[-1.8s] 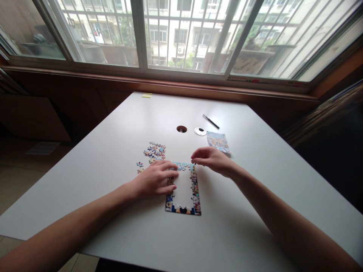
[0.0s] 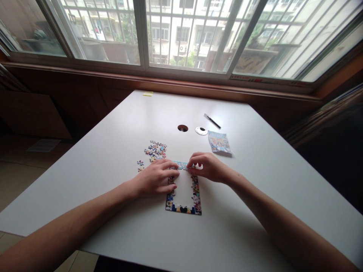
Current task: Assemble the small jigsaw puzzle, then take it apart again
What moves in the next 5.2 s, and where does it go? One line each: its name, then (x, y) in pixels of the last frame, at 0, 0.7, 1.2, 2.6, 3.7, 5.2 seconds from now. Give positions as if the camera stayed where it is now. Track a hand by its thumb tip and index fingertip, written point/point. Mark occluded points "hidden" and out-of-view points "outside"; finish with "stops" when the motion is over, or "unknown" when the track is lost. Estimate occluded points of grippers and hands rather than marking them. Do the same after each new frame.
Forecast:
left hand: (175, 186)/(181, 177) (175, 186)/(180, 177) (176, 186)/(179, 178) (139, 150)/(141, 152) (152, 160)/(150, 161) (143, 150)/(145, 147)
right hand: (191, 171)/(189, 171) (193, 166)/(190, 164) (194, 164)/(191, 165) (200, 164)/(194, 165) (207, 165)/(210, 167) (208, 165)/(211, 167)

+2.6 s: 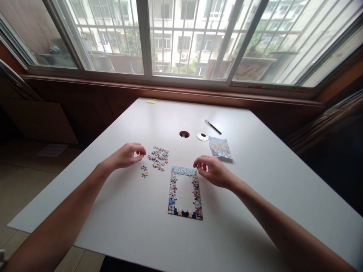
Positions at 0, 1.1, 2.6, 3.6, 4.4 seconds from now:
left hand: (144, 156)/(145, 158) (155, 166)/(154, 166) (147, 156)/(149, 153) (148, 159)/(145, 158) (148, 159)/(143, 158)
right hand: (201, 170)/(196, 170) (208, 171)/(211, 172) stops

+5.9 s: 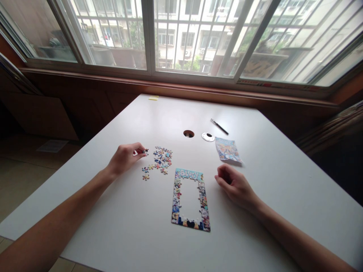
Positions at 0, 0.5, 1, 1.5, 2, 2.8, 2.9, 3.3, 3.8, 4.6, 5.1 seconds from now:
pale blue patterned puzzle piece: hidden hidden (163, 169) (163, 167) (157, 161) (153, 183) stops
left hand: (147, 155)/(145, 153) (147, 156)/(146, 154) (150, 160)/(153, 158) (164, 168)/(170, 171) (158, 161)/(160, 161) (141, 149)/(146, 148) (145, 151)/(152, 147) (149, 149)/(153, 148) (144, 150)/(145, 152) (159, 167)/(165, 167) (158, 163)/(158, 165)

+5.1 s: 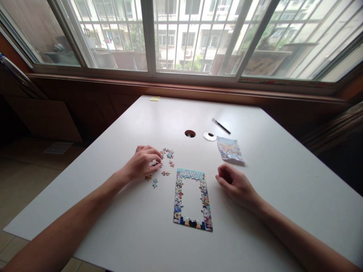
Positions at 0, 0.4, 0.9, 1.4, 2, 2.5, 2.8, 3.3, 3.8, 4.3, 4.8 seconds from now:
pale blue patterned puzzle piece: (155, 183) (155, 183) (156, 182) (184, 182) (184, 177) (186, 181) stops
left hand: (160, 163)/(159, 165) (161, 163)/(166, 164) (158, 182)/(157, 183) (181, 184)/(181, 175) (177, 178)/(180, 177) (175, 187)/(182, 186) stops
right hand: (217, 177)/(222, 179) (217, 176)/(222, 178) (217, 177)/(222, 179) (190, 184)/(186, 185) (191, 178)/(189, 180) (191, 179)/(190, 181) stops

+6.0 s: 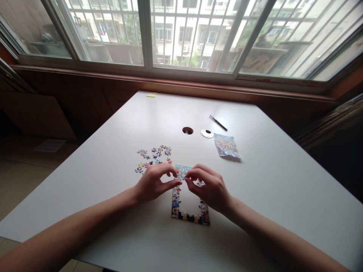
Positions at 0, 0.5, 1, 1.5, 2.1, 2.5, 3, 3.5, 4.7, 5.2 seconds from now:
left hand: (181, 182)/(179, 177) (174, 175)/(179, 177) (173, 176)/(179, 176) (173, 181)/(180, 180) (176, 187)/(182, 178) (178, 188)/(183, 178) (165, 167)/(168, 161) (146, 154)/(147, 156) (137, 154)/(140, 156) (143, 160)/(144, 160)
right hand: (189, 179)/(186, 180) (189, 178)/(185, 177) (191, 174)/(189, 176) (190, 176)/(189, 178) (192, 176)/(187, 178) (193, 177)/(187, 179) (206, 160)/(203, 159) (205, 161)/(206, 161) stops

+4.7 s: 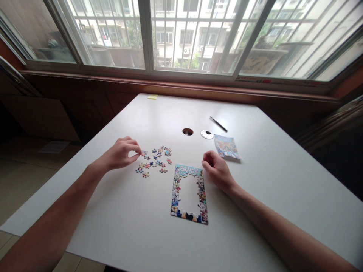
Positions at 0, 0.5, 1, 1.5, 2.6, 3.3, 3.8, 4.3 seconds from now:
green multicolored puzzle piece: (155, 163) (155, 163) (155, 163) (155, 163) (155, 163) (178, 182) stops
left hand: (138, 155)/(141, 157) (144, 160)/(144, 160) (153, 158)/(156, 159) (156, 165)/(160, 163) (155, 163)/(157, 164) (177, 181)/(178, 176) (178, 181)/(180, 179) (177, 182)/(181, 171)
right hand: (203, 163)/(205, 162) (203, 162)/(205, 162) (203, 162)/(205, 162) (203, 162)/(204, 162) (203, 162)/(205, 162) (184, 184)/(180, 181) stops

